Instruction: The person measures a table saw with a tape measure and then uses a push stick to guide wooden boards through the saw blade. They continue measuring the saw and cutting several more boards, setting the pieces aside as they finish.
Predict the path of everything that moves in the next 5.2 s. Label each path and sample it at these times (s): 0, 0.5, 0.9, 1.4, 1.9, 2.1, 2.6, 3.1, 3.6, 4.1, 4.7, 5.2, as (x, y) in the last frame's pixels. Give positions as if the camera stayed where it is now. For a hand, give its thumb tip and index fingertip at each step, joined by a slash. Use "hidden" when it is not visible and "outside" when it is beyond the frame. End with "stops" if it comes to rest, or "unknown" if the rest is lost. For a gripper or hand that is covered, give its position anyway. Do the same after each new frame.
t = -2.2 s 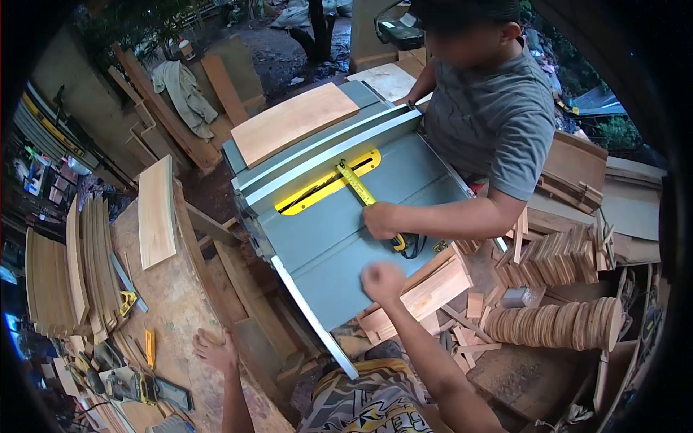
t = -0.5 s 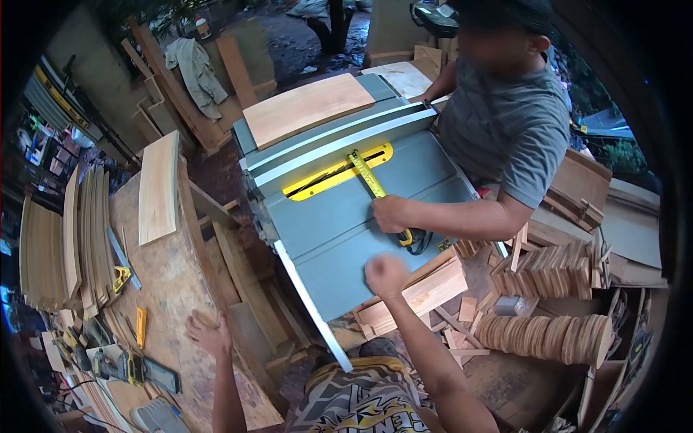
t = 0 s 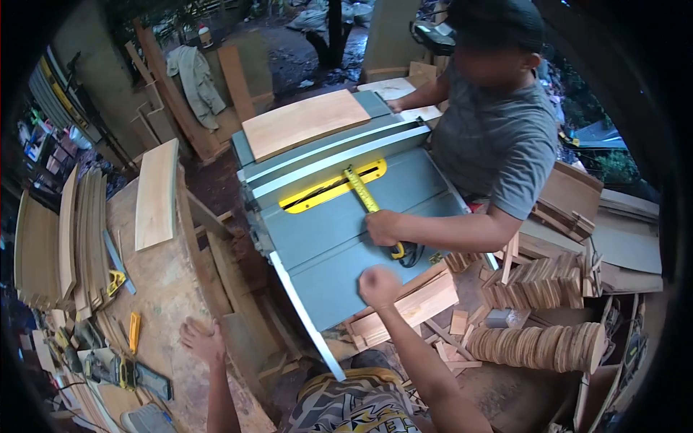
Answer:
right hand: (367, 271)/(371, 278) (366, 272)/(370, 278) (365, 271)/(370, 278) (366, 272)/(371, 277) (367, 272)/(371, 278) (366, 272)/(370, 277) (366, 271)/(370, 276) (369, 278)/(373, 280) (419, 397)/(423, 396) (427, 395)/(424, 396) (474, 368)/(473, 369) (498, 315)/(497, 317)

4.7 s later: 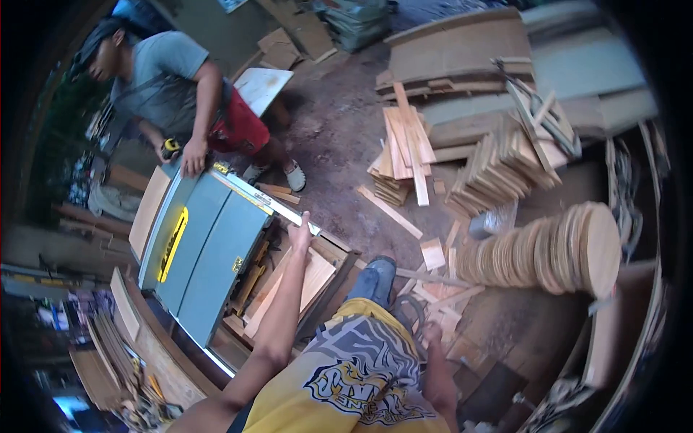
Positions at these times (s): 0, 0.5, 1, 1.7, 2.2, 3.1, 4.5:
yellow and black tape measure: (170, 148) (170, 148) (170, 148) (170, 148) (170, 148) (170, 148) (216, 157)
left hand: (305, 211)/(303, 221) (309, 218)/(305, 218) (313, 220)/(307, 230) (239, 214)/(238, 216) (230, 208)/(230, 211) (231, 205)/(227, 209) (232, 151)/(222, 185)
right hand: (421, 324)/(424, 324) (431, 248)/(431, 251) (356, 149)/(361, 150) (290, 137)/(293, 137) (306, 142)/(308, 140) (242, 109)/(250, 119) (194, 178)/(203, 179)

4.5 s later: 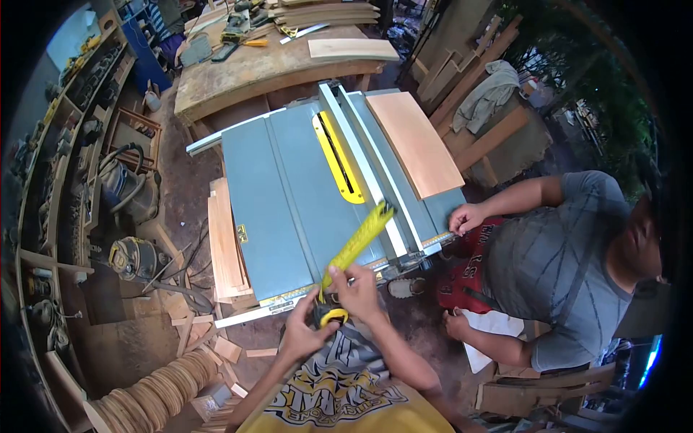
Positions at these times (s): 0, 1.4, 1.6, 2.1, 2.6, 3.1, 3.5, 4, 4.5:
yellow and black tape measure: (330, 315) (250, 231) (251, 227) (241, 228) (240, 230) (243, 234) (240, 229) (240, 231) (241, 226)
left hand: (339, 329)/(312, 287) (276, 213)/(274, 209) (273, 211)/(272, 209) (268, 206)/(273, 204) (269, 206)/(272, 207) (270, 211)/(274, 211) stops
right hand: (331, 267)/(330, 274) (419, 220)/(419, 214) (401, 244)/(403, 235) stops

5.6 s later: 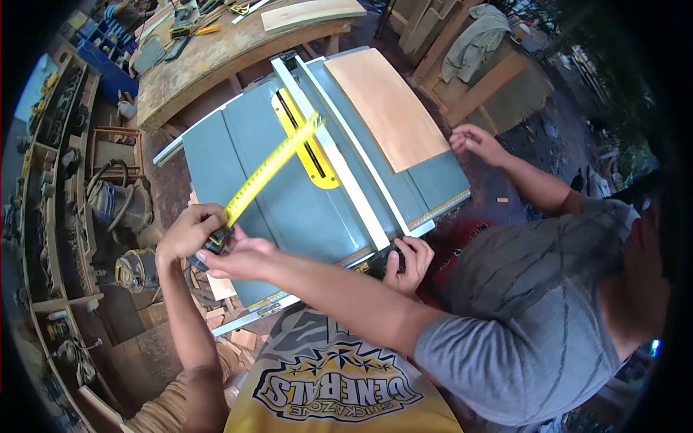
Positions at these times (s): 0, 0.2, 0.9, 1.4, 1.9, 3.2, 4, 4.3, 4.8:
yellow and black tape measure: (211, 244) (246, 235) (243, 242) stops
left hand: (222, 220)/(225, 222) (245, 220)/(250, 209) (357, 356)/(356, 344) (302, 335)/(301, 334) (299, 333)/(302, 332) (288, 341)/(288, 341) (302, 342)/(304, 341) (305, 343)/(307, 342) (310, 338)/(307, 340)
right hand: (225, 231)/(207, 244) (252, 220)/(228, 224) (397, 344)/(398, 339) (404, 363)/(406, 364) (382, 364)/(389, 362) (379, 360)/(385, 357) (389, 350)/(387, 347) (393, 343)/(390, 339) (393, 337)/(392, 333)

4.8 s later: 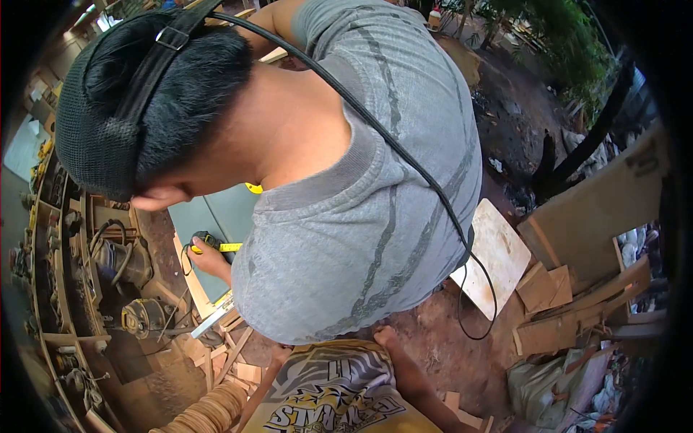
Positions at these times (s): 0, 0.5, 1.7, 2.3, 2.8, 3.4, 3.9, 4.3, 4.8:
left hand: (291, 345)/(290, 348) (289, 334)/(288, 335) (194, 239)/(190, 247) (290, 327)/(291, 327) (287, 342)/(290, 341) (242, 350)/(245, 348) (197, 361)/(193, 358) (194, 312)/(190, 304) (202, 273)/(186, 264)
right hand: (376, 334)/(375, 331) (376, 336)/(376, 333) (367, 324)/(371, 318) (372, 322)/(381, 315) (372, 336)/(371, 335) (366, 341)/(365, 340) (365, 337)/(365, 333) (273, 319)/(272, 314) (233, 261)/(233, 251)

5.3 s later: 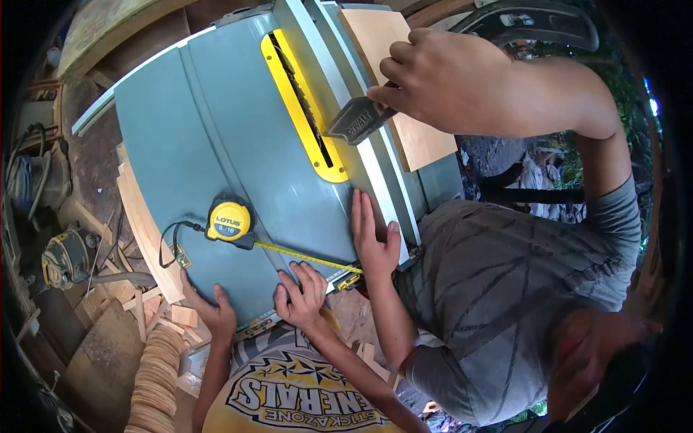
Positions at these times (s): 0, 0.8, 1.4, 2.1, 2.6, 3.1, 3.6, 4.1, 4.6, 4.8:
left hand: (214, 287)/(182, 269) (215, 286)/(182, 271) (216, 288)/(184, 272) (215, 287)/(182, 271) (216, 287)/(185, 271) (215, 286)/(182, 269) (223, 293)/(197, 280) (244, 294)/(223, 283) stops
right hand: (281, 287)/(283, 274) (282, 286)/(282, 274) (280, 287)/(282, 274) (281, 286)/(282, 273) (280, 286)/(281, 274) (282, 287)/(282, 276) (288, 300)/(290, 284) (337, 331)/(328, 322) (359, 228)/(353, 213) (363, 205)/(356, 189)

